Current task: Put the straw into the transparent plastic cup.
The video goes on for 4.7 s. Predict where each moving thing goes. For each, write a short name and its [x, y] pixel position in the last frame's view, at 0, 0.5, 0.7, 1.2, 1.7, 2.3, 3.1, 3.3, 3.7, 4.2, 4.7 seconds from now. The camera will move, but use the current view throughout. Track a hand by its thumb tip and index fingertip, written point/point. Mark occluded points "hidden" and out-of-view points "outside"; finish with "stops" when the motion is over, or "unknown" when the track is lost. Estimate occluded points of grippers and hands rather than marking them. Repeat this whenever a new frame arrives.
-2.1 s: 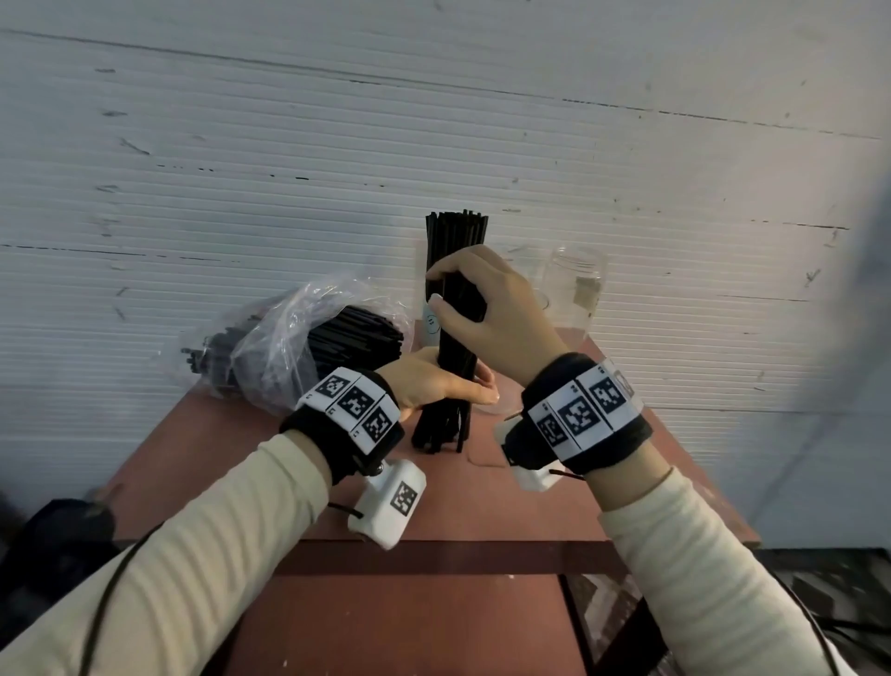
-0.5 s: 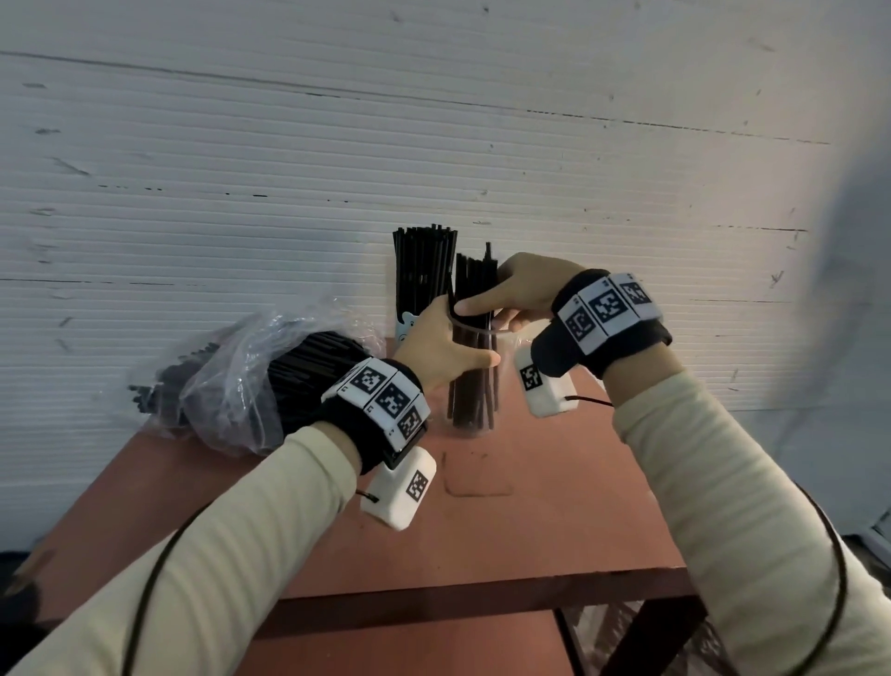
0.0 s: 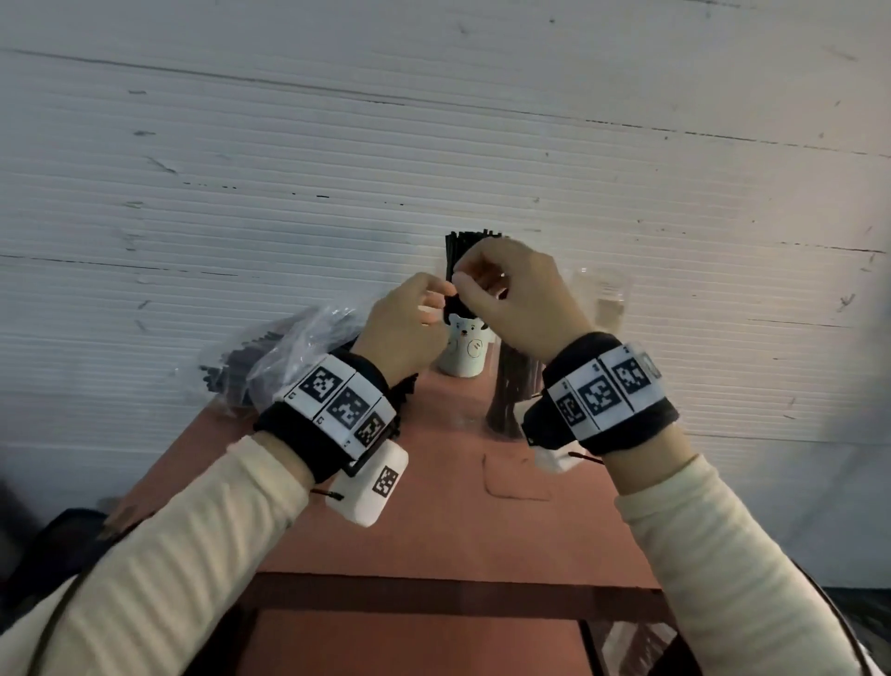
bundle of black straws: hidden hidden hidden [353, 354] [372, 340] [423, 346] [481, 395] [481, 395] [483, 404] [507, 416] [683, 224]
left hand: [435, 324]/[454, 289] [307, 350]/[348, 328] [301, 337]/[342, 313] [311, 337]/[333, 296] [323, 341]/[331, 290] [424, 358]/[421, 349] [528, 409]/[523, 391] [527, 402]/[520, 390] [531, 419]/[521, 432] [542, 455]/[527, 466] [567, 360]/[487, 268]
right hand: [460, 276]/[459, 277] [330, 375]/[335, 370] [328, 381]/[329, 362] [346, 372]/[329, 352] [386, 346]/[373, 337] [427, 356]/[410, 342] [458, 325]/[453, 301] [466, 309]/[462, 302] [462, 326]/[471, 307] [478, 405]/[475, 378] [653, 196]/[676, 201]

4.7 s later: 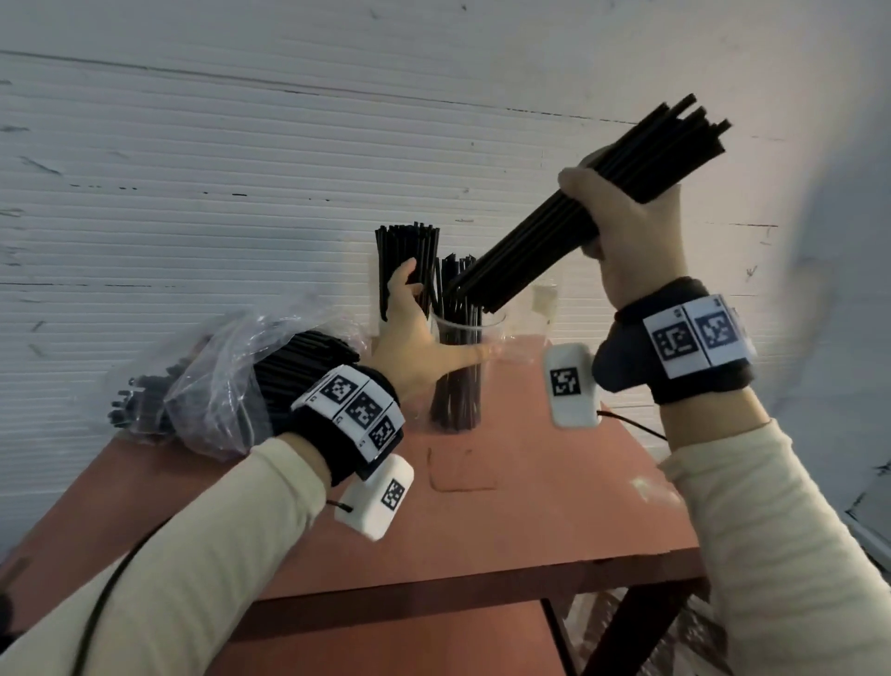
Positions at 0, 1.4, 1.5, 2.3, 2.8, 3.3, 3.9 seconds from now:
bundle of black straws: [592, 206] [461, 337] [462, 338] hidden hidden hidden hidden
bundle of black straws: hidden hidden hidden hidden [275, 361] [277, 363] [356, 360]
left hand: [499, 348]/[416, 261] [487, 350]/[448, 295] [481, 355]/[445, 292] [249, 358]/[273, 322] [206, 334]/[262, 299] [223, 346]/[252, 300] [363, 403]/[371, 337]
right hand: [563, 180]/[582, 184] [453, 257]/[440, 248] [453, 257]/[445, 253] [267, 381]/[271, 377] [262, 389]/[241, 366] [284, 366]/[270, 356] [375, 377]/[353, 370]

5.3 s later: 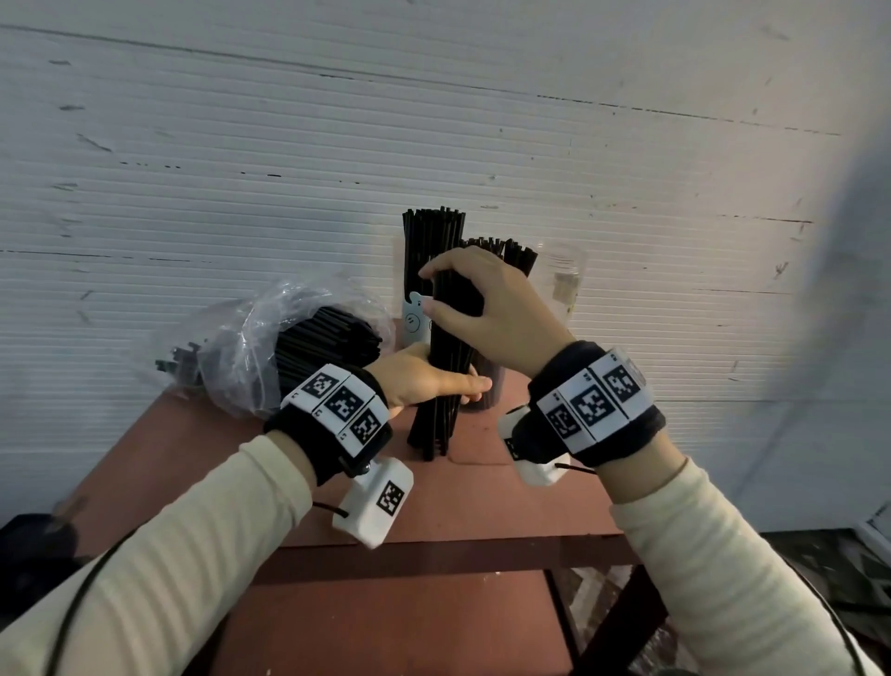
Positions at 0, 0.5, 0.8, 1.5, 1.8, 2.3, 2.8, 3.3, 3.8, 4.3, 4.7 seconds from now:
bundle of black straws: [445, 362] [472, 385] [559, 258] [520, 249] [491, 280] hidden hidden hidden hidden hidden hidden
left hand: [497, 385]/[479, 394] [516, 420]/[484, 422] [526, 360]/[465, 284] [503, 335]/[476, 275] [503, 333]/[478, 278] [505, 334]/[474, 278] [490, 341]/[448, 269] [291, 296]/[296, 260] [251, 321]/[292, 281] [236, 294]/[289, 258] [243, 321]/[278, 276]
right hand: [424, 302]/[422, 267] [437, 371]/[437, 360] [536, 232]/[548, 243] [490, 230]/[511, 237] [476, 236]/[513, 166] [463, 247]/[469, 180] [456, 241]/[451, 205] [333, 338]/[333, 332] [288, 363]/[288, 338] [315, 347]/[285, 339] [315, 348]/[297, 336]

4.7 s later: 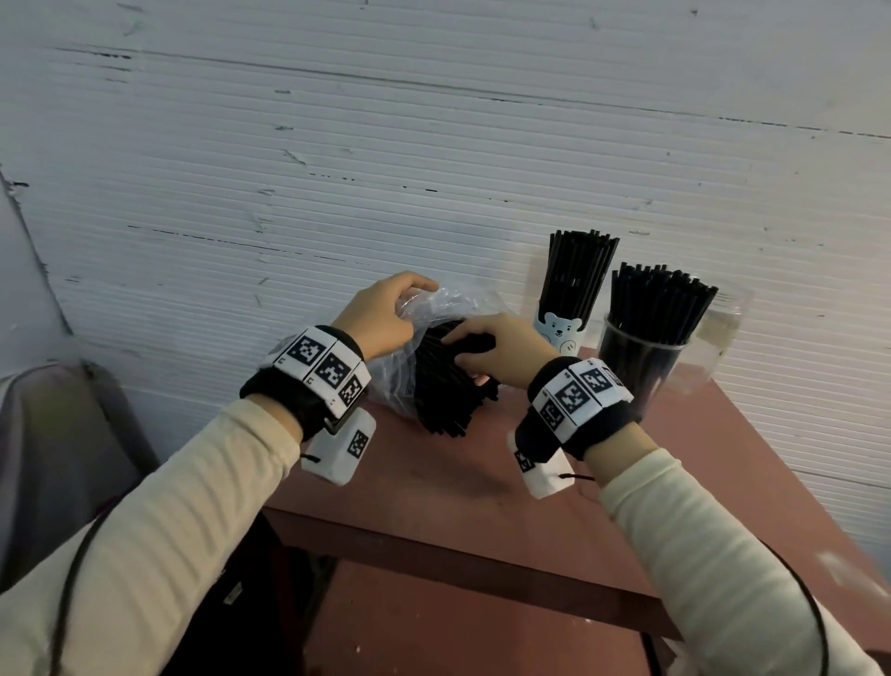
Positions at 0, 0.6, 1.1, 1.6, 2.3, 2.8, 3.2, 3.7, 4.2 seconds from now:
bundle of black straws: [452, 344] [555, 358] [606, 360] [584, 390] [636, 388] [783, 228] [747, 234] [680, 288] [649, 307]
left hand: [401, 323]/[436, 285] [554, 379]/[557, 345] [643, 395]/[626, 384] [629, 420]/[615, 398] [680, 425]/[661, 425] [683, 360]/[596, 271] [655, 367]/[630, 307] [667, 368]/[629, 304] [655, 369]/[636, 300]
right hand: [460, 357]/[444, 343] [576, 392]/[540, 353] [634, 259]/[615, 242] [577, 335]/[579, 301] [597, 377]/[599, 363] [760, 185]/[771, 190] [732, 194]/[742, 192] [643, 272]/[648, 268] [656, 253]/[651, 240]

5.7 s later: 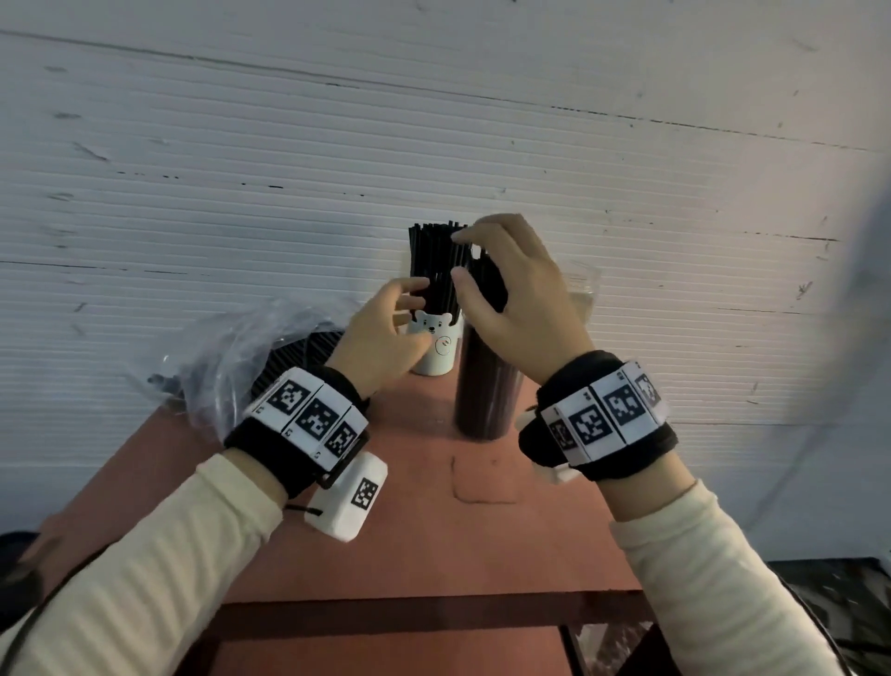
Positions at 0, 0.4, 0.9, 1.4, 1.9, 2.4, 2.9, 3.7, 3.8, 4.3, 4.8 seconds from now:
bundle of black straws: hidden hidden [288, 380] [291, 367] [339, 360] [429, 331] [443, 392] [487, 377] [525, 307] [578, 212] [544, 219]
left hand: [426, 330]/[426, 279] [277, 311]/[295, 285] [232, 346]/[285, 311] [242, 345]/[284, 307] [331, 393]/[353, 323] [443, 343]/[425, 358] [503, 412]/[489, 414] [522, 430]/[508, 430] [526, 404]/[501, 353] [520, 357]/[487, 292] [512, 356]/[488, 300]
right hand: [462, 266]/[458, 240] [295, 377]/[297, 366] [272, 417]/[262, 378] [294, 382]/[273, 374] [382, 384]/[351, 376] [441, 315]/[422, 271] [416, 321]/[413, 306] [448, 352]/[456, 355] [486, 288]/[493, 294] [564, 173]/[574, 180] [519, 177]/[534, 188]

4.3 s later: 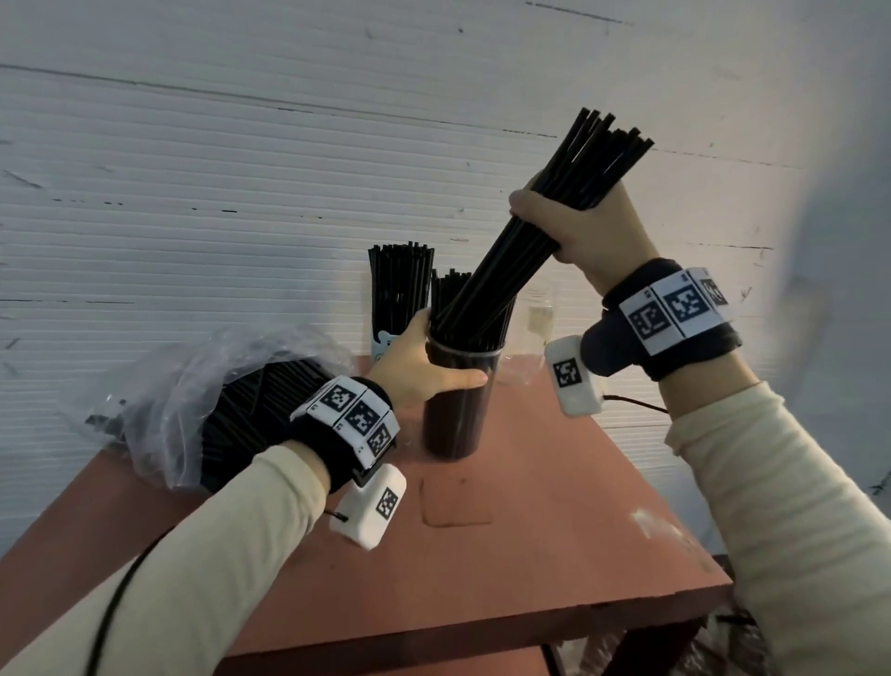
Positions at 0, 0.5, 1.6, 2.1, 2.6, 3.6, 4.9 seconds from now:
bundle of black straws: [529, 234] [497, 241] [470, 299] [460, 308] [453, 303] [466, 322] [461, 328]
left hand: [483, 375]/[449, 311] [475, 375]/[450, 319] [478, 374]/[444, 316] [467, 380]/[446, 321] [460, 371]/[434, 319] [464, 375]/[424, 328] [462, 375]/[424, 331]
right hand: [513, 197]/[523, 203] [471, 201]/[486, 211] [443, 267]/[474, 223] [475, 269]/[472, 232] [479, 311]/[469, 284] [455, 272]/[458, 228] [451, 323]/[442, 300]

